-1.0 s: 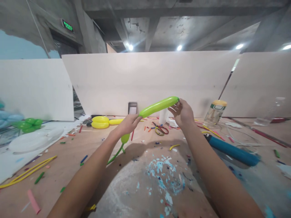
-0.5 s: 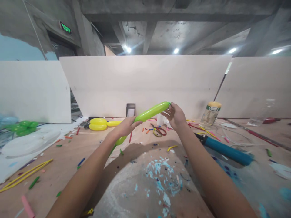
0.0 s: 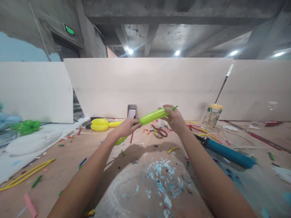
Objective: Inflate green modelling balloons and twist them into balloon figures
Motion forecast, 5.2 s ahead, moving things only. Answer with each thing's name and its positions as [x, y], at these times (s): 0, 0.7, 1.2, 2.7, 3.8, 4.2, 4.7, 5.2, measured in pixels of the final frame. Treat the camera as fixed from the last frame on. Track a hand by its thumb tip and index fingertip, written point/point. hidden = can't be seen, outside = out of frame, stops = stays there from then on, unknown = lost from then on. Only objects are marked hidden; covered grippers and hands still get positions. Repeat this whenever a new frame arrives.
light green modelling balloon: [144, 121] [146, 125] [149, 126] [140, 121] [133, 115] [134, 111] [132, 109] [136, 133]
left hand: [141, 125]/[138, 130] [142, 127]/[147, 122] [147, 128]/[150, 121] [146, 124]/[143, 124] [133, 118]/[137, 118] [139, 114]/[135, 109] [138, 112]/[134, 104] [145, 121]/[149, 120]
right hand: [166, 108]/[165, 107] [148, 132]/[149, 131] [158, 126]/[158, 136] [154, 120]/[150, 113] [154, 115]/[155, 122] [158, 111]/[159, 112] [153, 113]/[152, 119] [144, 119]/[145, 125]

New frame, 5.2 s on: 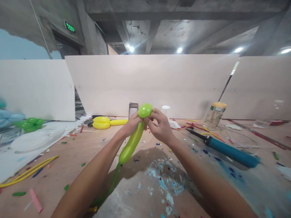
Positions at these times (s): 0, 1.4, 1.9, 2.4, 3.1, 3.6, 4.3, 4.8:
left hand: [148, 119]/[151, 118] [147, 111]/[150, 117] [142, 113]/[151, 126] [143, 113]/[148, 121] [142, 107]/[147, 123] [148, 112]/[149, 117] [140, 107]/[147, 121] [141, 106]/[148, 116]
right hand: [147, 117]/[147, 123] [147, 121]/[145, 122] [146, 121]/[144, 122] [147, 120]/[147, 124] [148, 119]/[149, 123] [150, 123]/[147, 126] [150, 116]/[149, 120] [149, 118]/[149, 122]

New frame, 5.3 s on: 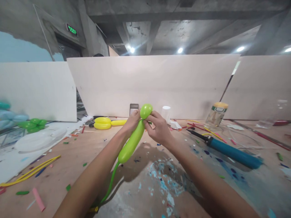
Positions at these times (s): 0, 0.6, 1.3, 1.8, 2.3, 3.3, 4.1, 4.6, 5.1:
left hand: [145, 110]/[146, 113] [139, 107]/[149, 116] [142, 108]/[145, 110] [149, 115]/[145, 112] [143, 121]/[143, 122] [148, 125]/[147, 127] unknown
right hand: [147, 121]/[144, 122] [148, 117]/[146, 119] [150, 117]/[149, 120] [149, 119]/[145, 120] [145, 122]/[143, 122] [149, 118]/[154, 108] [151, 125]/[148, 127] [150, 120]/[148, 120] [148, 121]/[146, 121]

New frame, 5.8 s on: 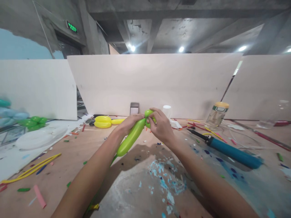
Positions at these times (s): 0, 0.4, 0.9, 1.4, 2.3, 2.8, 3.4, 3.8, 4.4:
light green modelling balloon: [136, 130] [134, 134] [133, 130] [135, 132] [136, 132] [137, 132] [133, 135] [132, 134] [144, 136]
left hand: [146, 118]/[146, 121] [143, 125]/[144, 127] [144, 118]/[145, 121] [148, 119]/[148, 120] [149, 118]/[149, 119] [148, 117]/[149, 116] [145, 125]/[147, 124] [144, 125]/[145, 123] [147, 119]/[146, 117]
right hand: [151, 119]/[149, 119] [148, 123]/[145, 125] [148, 121]/[155, 113] [152, 116]/[156, 114] [153, 118]/[151, 118] [153, 116]/[152, 115] [151, 119]/[148, 120] [150, 119]/[146, 120] [150, 119]/[151, 111]

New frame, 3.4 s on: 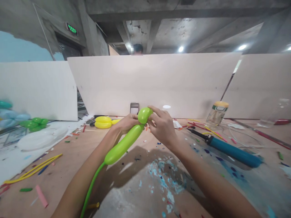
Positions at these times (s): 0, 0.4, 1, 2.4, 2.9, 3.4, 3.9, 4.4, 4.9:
light green modelling balloon: [133, 134] [132, 133] [143, 135] [138, 133] [142, 127] [140, 133] [140, 138] [148, 134] [151, 136]
left hand: [145, 125]/[146, 124] [144, 124]/[145, 123] [146, 119]/[145, 117] [147, 116]/[145, 117] [147, 113]/[148, 113] [146, 117]/[145, 119] [150, 117]/[149, 117] [150, 121]/[151, 116] [148, 120]/[149, 117]
right hand: [150, 119]/[147, 120] [149, 119]/[145, 120] [149, 119]/[150, 110] [152, 114]/[151, 114] [152, 113]/[149, 113] [149, 114]/[148, 115] [152, 114]/[151, 115] [151, 119]/[151, 117] [149, 121]/[152, 125]

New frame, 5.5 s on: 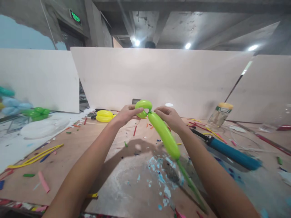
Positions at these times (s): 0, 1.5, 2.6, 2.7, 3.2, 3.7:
light green modelling balloon: [158, 125] [143, 118] [142, 122] [143, 121] [142, 122] [137, 100]
left hand: [143, 110]/[145, 111] [145, 104]/[144, 109] [147, 107]/[146, 111] [147, 107]/[147, 112] [148, 108]/[146, 115] [145, 114]/[141, 118]
right hand: [156, 112]/[155, 113] [142, 116]/[142, 125] [145, 119]/[141, 132] [145, 118]/[142, 131] [142, 121]/[142, 132] [142, 129]/[144, 133]

